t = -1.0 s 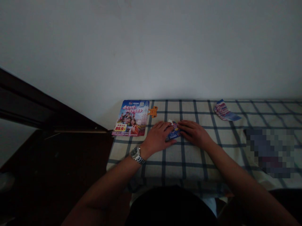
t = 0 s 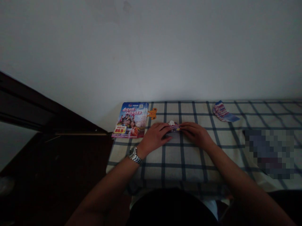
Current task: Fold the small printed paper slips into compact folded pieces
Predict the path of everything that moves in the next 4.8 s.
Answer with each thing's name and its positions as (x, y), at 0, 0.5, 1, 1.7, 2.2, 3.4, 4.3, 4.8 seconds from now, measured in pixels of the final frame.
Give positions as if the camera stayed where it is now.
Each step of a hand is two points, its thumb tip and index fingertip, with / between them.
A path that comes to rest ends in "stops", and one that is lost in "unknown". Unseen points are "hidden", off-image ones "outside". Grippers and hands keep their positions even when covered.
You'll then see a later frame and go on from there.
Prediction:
left hand: (172, 138)/(173, 129) (168, 129)/(168, 127) (166, 126)/(164, 123) (174, 141)/(178, 134) (175, 142)/(179, 134) (172, 134)/(173, 127) (174, 139)/(175, 129) (172, 136)/(174, 131)
right hand: (184, 132)/(179, 129) (186, 130)/(184, 128) (185, 128)/(185, 127) (185, 126)/(184, 121) (185, 128)/(183, 123) (180, 136)/(177, 132) stops

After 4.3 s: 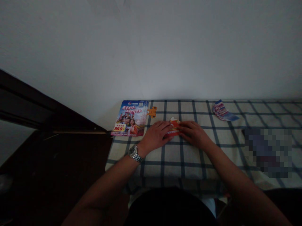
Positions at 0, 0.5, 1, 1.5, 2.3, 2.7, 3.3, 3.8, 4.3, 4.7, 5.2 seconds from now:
left hand: (173, 137)/(174, 128) (172, 135)/(174, 130) (173, 135)/(174, 129) (172, 129)/(173, 126) (171, 128)/(174, 124) (171, 128)/(174, 126) (175, 135)/(177, 128) (177, 138)/(177, 130) (176, 138)/(178, 131) (175, 135)/(178, 130) (173, 135)/(177, 130)
right hand: (180, 134)/(177, 129) (180, 135)/(176, 130) (180, 132)/(177, 130) (180, 129)/(178, 128) (178, 126)/(177, 124) (178, 126)/(177, 123) (180, 125)/(176, 123) (181, 132)/(176, 127) stops

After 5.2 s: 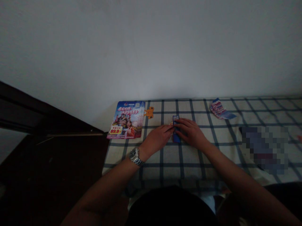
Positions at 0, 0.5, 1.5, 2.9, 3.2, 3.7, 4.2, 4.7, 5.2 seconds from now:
right hand: (178, 133)/(173, 126) (178, 133)/(174, 126) (177, 134)/(174, 126) (179, 130)/(174, 126) (179, 130)/(174, 126) (179, 129)/(174, 125) (181, 127)/(176, 123) stops

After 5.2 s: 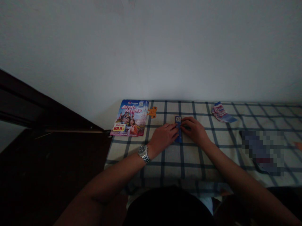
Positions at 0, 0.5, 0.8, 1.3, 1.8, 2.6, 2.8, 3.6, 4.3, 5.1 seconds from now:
right hand: (182, 127)/(181, 126) (182, 116)/(181, 117) (182, 115)/(182, 116) (182, 124)/(181, 124) (181, 125)/(181, 124) (182, 140)/(179, 129) (182, 142)/(179, 129) (182, 118)/(182, 118) (182, 124)/(182, 122) (181, 141)/(180, 133)

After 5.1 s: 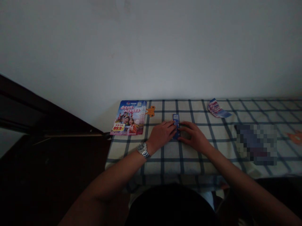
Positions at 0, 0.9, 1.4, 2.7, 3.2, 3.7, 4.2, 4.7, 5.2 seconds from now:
folded red and blue printed paper: (176, 127) (176, 127) (176, 126) (172, 123) (173, 124) (174, 124) (174, 122) (173, 121) (172, 121)
left hand: (176, 132)/(177, 127) (178, 134)/(177, 127) (177, 134)/(178, 127) (170, 127)/(172, 124) (172, 129)/(173, 126) (172, 129)/(173, 126) (170, 127)/(171, 124) (169, 126)/(170, 124) (168, 124)/(169, 123)
right hand: (180, 138)/(178, 130) (179, 125)/(175, 119) (179, 125)/(175, 120) (178, 127)/(176, 123) (178, 126)/(177, 125) (179, 126)/(177, 124) (182, 127)/(180, 125) (177, 130)/(172, 124) (174, 128)/(170, 124)

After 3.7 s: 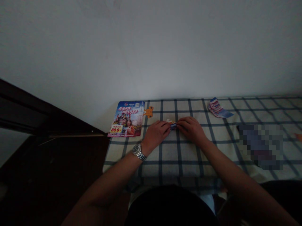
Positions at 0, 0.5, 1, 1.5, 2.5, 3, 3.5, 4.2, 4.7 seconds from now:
folded red and blue printed paper: (173, 125) (172, 123) (171, 122) (170, 122) (166, 123) (166, 124) (164, 124) (167, 124) (169, 125)
left hand: (171, 130)/(172, 127) (169, 128)/(170, 126) (167, 127)/(169, 125) (166, 126)/(168, 125) (162, 125)/(164, 122) (162, 124)/(163, 122) (161, 125)/(162, 123) (163, 123)/(164, 120) (164, 125)/(165, 122)
right hand: (178, 127)/(176, 125) (181, 129)/(179, 127) (176, 131)/(171, 125) (173, 130)/(168, 126) (175, 131)/(169, 129) (176, 129)/(171, 127) (173, 131)/(167, 128) (176, 129)/(171, 126) (176, 127)/(173, 125)

